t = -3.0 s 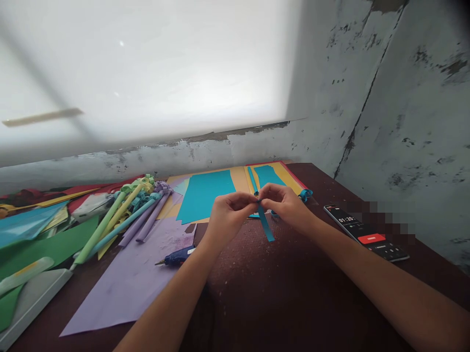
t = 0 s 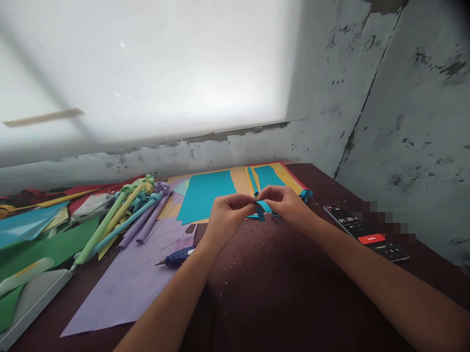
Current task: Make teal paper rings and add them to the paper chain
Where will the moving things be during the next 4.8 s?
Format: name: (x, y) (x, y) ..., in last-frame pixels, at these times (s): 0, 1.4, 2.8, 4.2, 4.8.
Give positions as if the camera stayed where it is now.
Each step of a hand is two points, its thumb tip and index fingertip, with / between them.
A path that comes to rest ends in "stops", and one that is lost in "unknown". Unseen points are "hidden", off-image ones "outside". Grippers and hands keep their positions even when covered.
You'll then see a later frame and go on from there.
teal paper strip: (259, 207) (260, 211) (270, 208) (250, 235) (250, 235)
teal paper chain: (305, 196) (305, 196) (305, 196) (271, 213) (265, 222)
right hand: (258, 204)/(259, 203) (259, 205)/(258, 203) (267, 199)/(265, 198) (260, 206)/(261, 207) (258, 203)/(262, 208)

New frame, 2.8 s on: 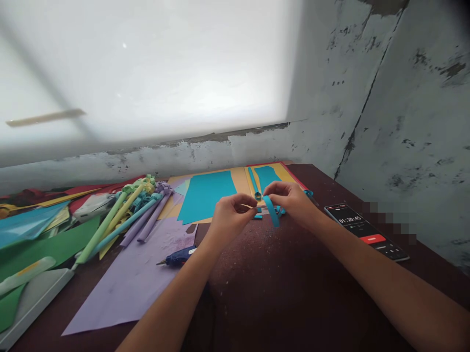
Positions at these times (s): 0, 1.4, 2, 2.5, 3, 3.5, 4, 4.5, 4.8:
teal paper strip: (270, 208) (251, 235) (251, 235) (251, 235) (251, 235) (249, 238) (262, 202) stops
teal paper chain: (308, 195) (271, 213) (266, 222) (266, 223) (266, 223) (287, 192) (292, 208) (277, 210) (277, 212)
left hand: (259, 211)/(260, 208) (257, 209)/(261, 208) (255, 203)/(260, 203) (255, 203)/(261, 204) (255, 205)/(262, 205) (253, 249)/(251, 243) (251, 207)/(254, 208) stops
right hand: (268, 199)/(265, 198) (261, 206)/(261, 207) (258, 203)/(262, 208) (259, 204)/(264, 210) (258, 202)/(266, 212) (296, 163)/(296, 169) (275, 178)/(277, 182) (269, 187)/(273, 185) (268, 194)/(271, 187)

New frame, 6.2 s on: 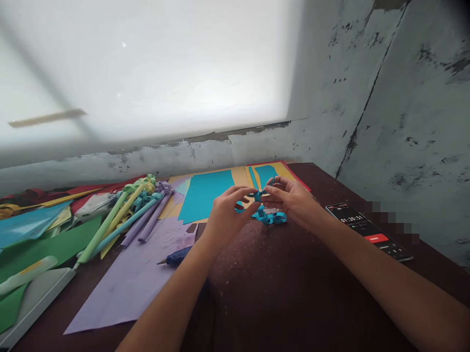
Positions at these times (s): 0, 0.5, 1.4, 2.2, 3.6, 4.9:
left hand: (259, 204)/(259, 194) (259, 205)/(259, 197) (259, 204)/(261, 201) (259, 205)/(264, 205) (260, 197)/(255, 196) (252, 190)/(253, 191)
right hand: (263, 186)/(270, 186) (263, 188)/(268, 187) (262, 191)/(266, 188) stops

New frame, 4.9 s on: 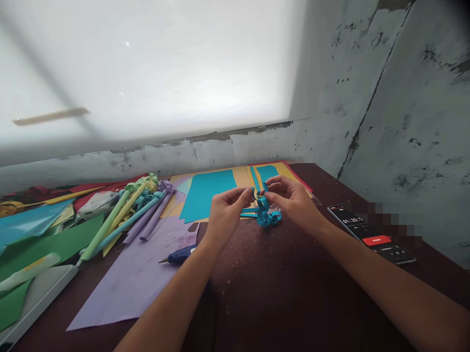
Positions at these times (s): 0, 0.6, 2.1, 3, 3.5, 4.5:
teal paper chain: (267, 216) (266, 217) (265, 218) (264, 219) (263, 220) (258, 221)
left hand: (254, 189)/(255, 190) (256, 193)/(256, 193) (258, 199)/(260, 197) (262, 198)/(263, 195) (262, 202)/(260, 197) (253, 200)/(256, 202)
right hand: (263, 193)/(265, 185) (263, 196)/(260, 193) (259, 199)/(259, 198) (262, 196)/(261, 193) (261, 199)/(259, 197) (260, 210)/(265, 219)

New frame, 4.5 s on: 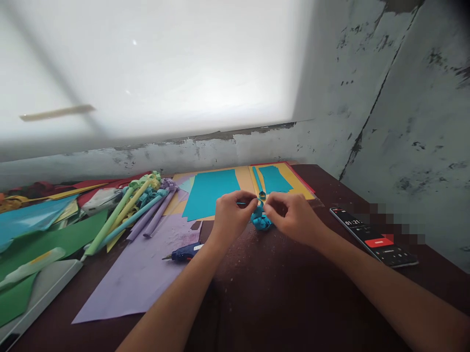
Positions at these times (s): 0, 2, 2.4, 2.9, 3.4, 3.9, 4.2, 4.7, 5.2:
teal paper strip: (261, 203) (252, 198) (237, 195) (241, 195) (247, 196) stops
dark blue glue gun: (188, 252) hidden (229, 235) (284, 185) (280, 197) stops
left hand: (257, 200)/(259, 201) (249, 196)/(254, 192) (238, 195)/(238, 192) (239, 194)/(240, 189) (244, 195)/(244, 189) (246, 197)/(246, 190) stops
right hand: (264, 209)/(270, 218) (213, 253)/(221, 242) (229, 268)/(229, 256) (275, 194)/(273, 201) (274, 200)/(276, 212) (272, 201)/(276, 215) (270, 201)/(278, 217) stops

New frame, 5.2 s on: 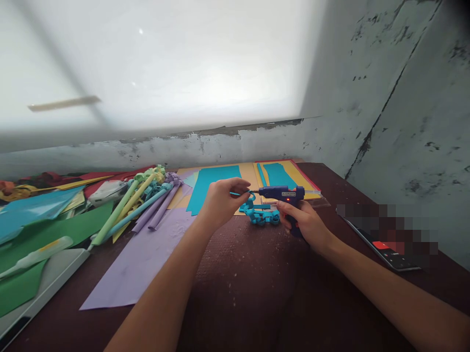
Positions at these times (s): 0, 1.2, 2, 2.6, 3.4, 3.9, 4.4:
teal paper strip: (252, 196) (248, 196) (248, 189) (248, 189) (253, 192) (268, 195) (267, 198)
teal paper chain: (259, 215) (259, 215) (259, 213) (259, 213) (256, 210) (270, 214) (270, 215)
dark blue glue gun: (286, 196) (284, 198) (237, 230) (192, 239) (198, 238) stops
left hand: (250, 193)/(252, 189) (247, 195)/(254, 191) (246, 188)/(246, 183) (245, 187)/(246, 182) (252, 190)/(252, 186) (267, 196)/(268, 194) (262, 199)/(268, 200)
right hand: (276, 200)/(282, 215) (274, 203)/(282, 220) (233, 243)/(231, 241) (200, 246)/(206, 241) (255, 206)/(260, 210) (270, 195)/(269, 196) (270, 197)/(268, 197)

